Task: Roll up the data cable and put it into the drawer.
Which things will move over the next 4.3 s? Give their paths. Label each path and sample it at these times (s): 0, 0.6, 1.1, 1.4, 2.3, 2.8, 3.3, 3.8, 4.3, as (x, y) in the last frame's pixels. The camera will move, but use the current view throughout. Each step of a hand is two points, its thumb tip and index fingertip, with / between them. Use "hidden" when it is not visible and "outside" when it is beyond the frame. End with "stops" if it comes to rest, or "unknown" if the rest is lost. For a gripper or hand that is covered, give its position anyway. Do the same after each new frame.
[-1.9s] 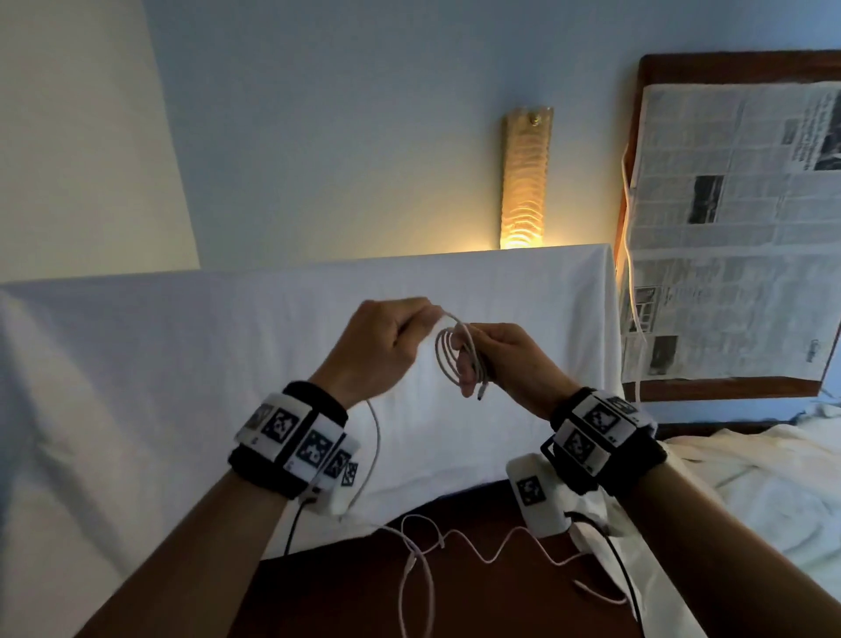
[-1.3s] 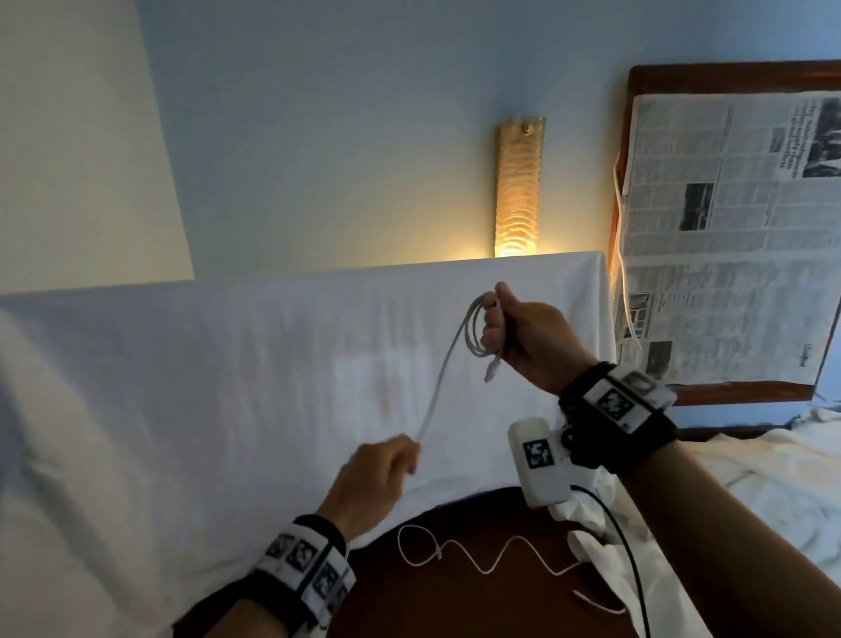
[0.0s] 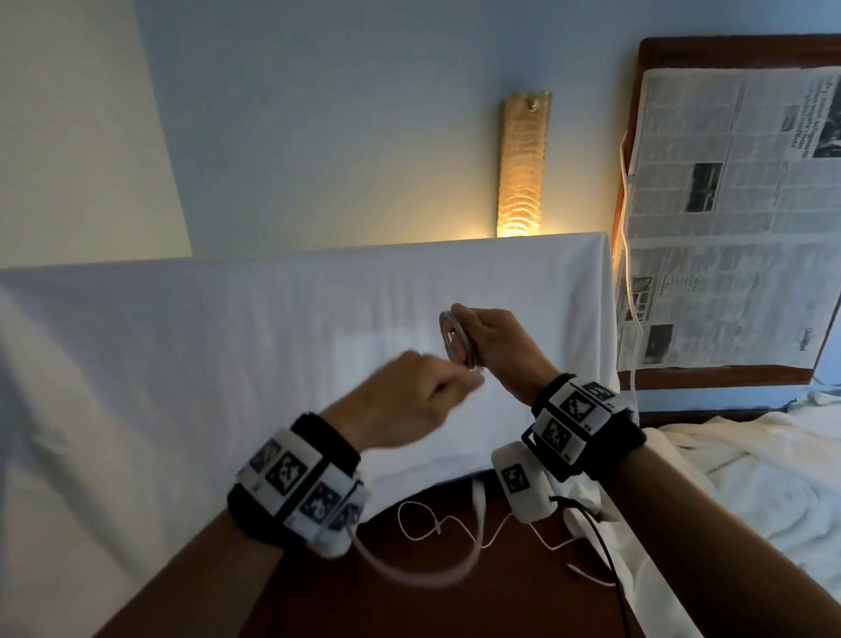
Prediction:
white data cable: (457, 339) (438, 339) (418, 345) (420, 351) (425, 343) (419, 337) (493, 285) (439, 343) (451, 353)
left hand: (479, 374)/(455, 410) (420, 290)/(421, 338) (402, 301)/(388, 337) (404, 309)/(397, 347) (399, 302)/(401, 341) (395, 298)/(400, 338) (336, 357)/(342, 378) (403, 300)/(391, 334) (378, 382)/(382, 387)
right hand: (458, 304)/(463, 349) (448, 287)/(439, 324) (454, 336)/(454, 351) (449, 342)/(446, 355) (426, 325)/(438, 327) (442, 307)/(432, 341) (524, 260)/(510, 280) (453, 309)/(449, 346) (456, 319)/(462, 342)

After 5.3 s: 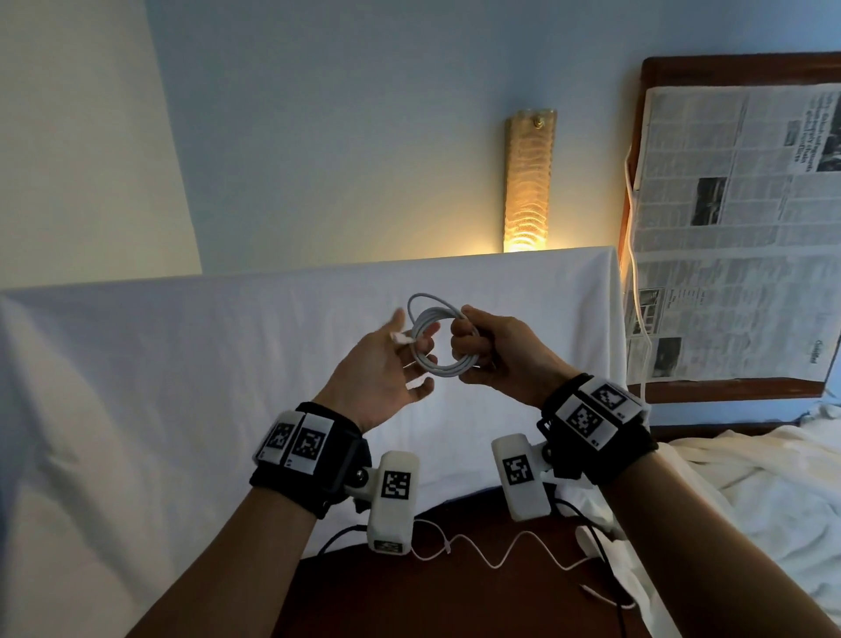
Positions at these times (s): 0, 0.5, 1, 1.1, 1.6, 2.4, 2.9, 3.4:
white data cable: (443, 339) (485, 314) (455, 346) (459, 344) (415, 310) (438, 322) (453, 325) (471, 373)
left hand: (413, 316)/(441, 334) (411, 341)/(421, 355) (451, 289)/(458, 335) (451, 294)/(455, 340) (381, 294)/(398, 322) (406, 300)/(424, 327) (422, 300)/(438, 332) (443, 335)/(462, 371)
right hand: (463, 309)/(468, 332) (507, 280)/(506, 302) (445, 292)/(446, 319) (454, 287)/(453, 298) (463, 326)/(453, 325) (464, 318)/(450, 307) (459, 303)/(452, 289) (490, 357)/(502, 357)

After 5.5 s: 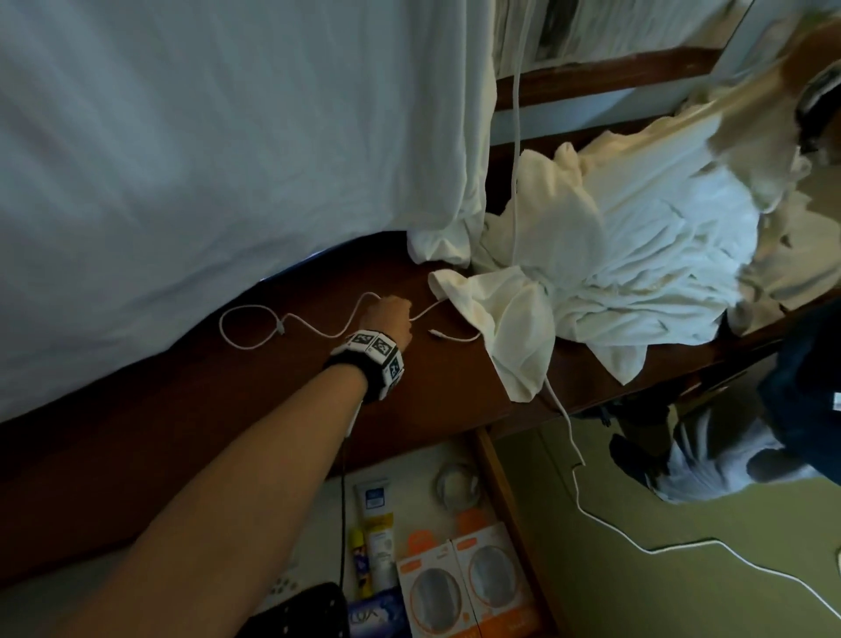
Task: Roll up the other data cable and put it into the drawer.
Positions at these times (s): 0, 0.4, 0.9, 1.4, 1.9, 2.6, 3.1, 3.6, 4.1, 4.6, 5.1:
thin white data cable: (344, 326) (384, 297) outside hidden hidden hidden hidden hidden hidden hidden hidden
left hand: (406, 326)/(407, 311) (381, 286)/(376, 290) outside unknown

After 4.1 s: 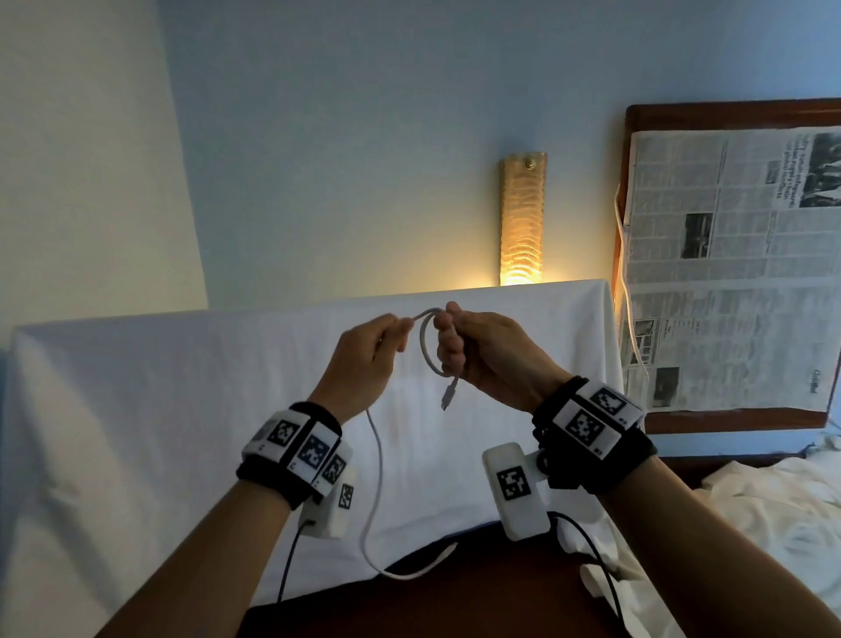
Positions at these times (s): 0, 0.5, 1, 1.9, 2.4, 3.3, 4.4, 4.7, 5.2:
thin white data cable: (434, 343) (464, 358) (438, 358) (441, 356) (435, 353) (423, 358) (433, 346) (420, 342) (456, 334)
left hand: (408, 319)/(398, 352) (466, 383)/(443, 410) (423, 312)/(396, 337) (426, 313)/(437, 327) (414, 311)/(427, 346) (399, 319)/(413, 354) (387, 386)/(396, 386) (386, 336)/(393, 334) (409, 357)/(414, 366)
right hand: (449, 303)/(444, 323) (453, 313)/(444, 340) (449, 315)/(444, 342) (450, 318)/(447, 347) (441, 312)/(426, 345) (425, 350)/(439, 354) (454, 321)/(453, 349) (441, 321)/(442, 353) (473, 314)/(475, 344)

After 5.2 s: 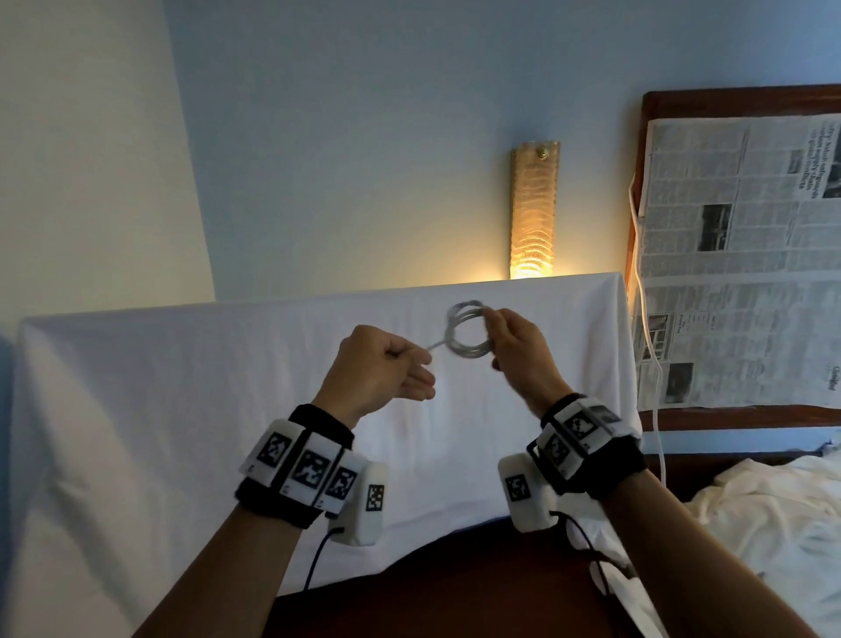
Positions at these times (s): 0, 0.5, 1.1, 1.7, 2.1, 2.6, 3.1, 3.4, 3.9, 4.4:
thin white data cable: (469, 329) (440, 359) (422, 338) (430, 329) (419, 334) (423, 337) (438, 349) (441, 352) (462, 385) (544, 537)
left hand: (421, 352)/(426, 361) (419, 302)/(439, 337) (394, 306)/(409, 339) (396, 305)/(431, 319) (384, 312)/(416, 326) (389, 315)/(415, 333) (414, 325)/(433, 344) (427, 324)/(441, 352) (444, 344)/(462, 385) (551, 553)/(553, 565)
right hand: (487, 308)/(488, 339) (444, 327)/(459, 356) (445, 377)/(434, 368) (466, 364)/(456, 367) (460, 363)/(447, 362) (456, 361)/(446, 365) (454, 341)/(449, 322) (438, 332)/(433, 333) (470, 368)/(470, 369) (579, 550)/(577, 545)

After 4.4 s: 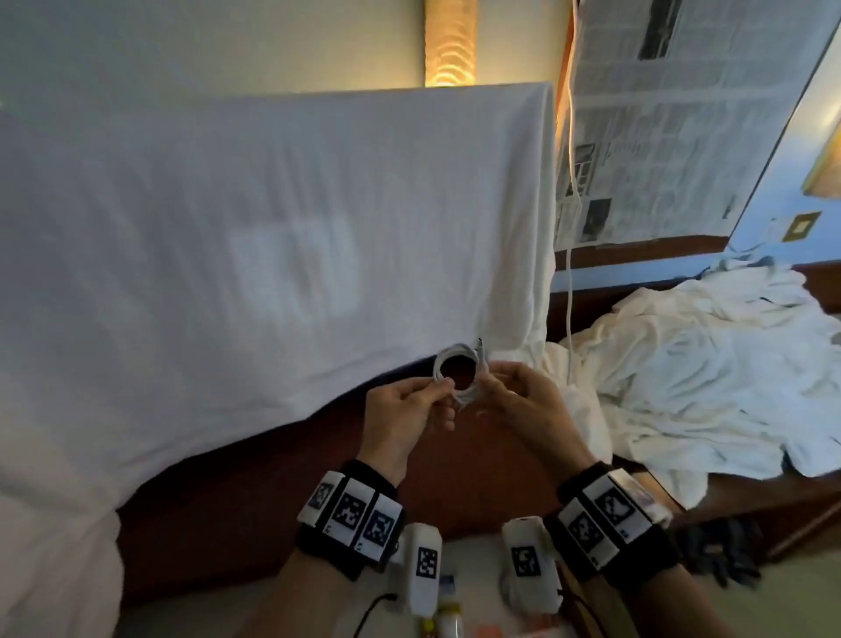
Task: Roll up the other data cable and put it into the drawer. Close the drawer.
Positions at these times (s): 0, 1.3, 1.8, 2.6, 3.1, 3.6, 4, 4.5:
thin white data cable: (459, 372) (479, 595) (479, 595) (479, 595) hidden hidden hidden hidden
wooden drawer: (381, 605) (381, 605) outside hidden hidden hidden hidden hidden

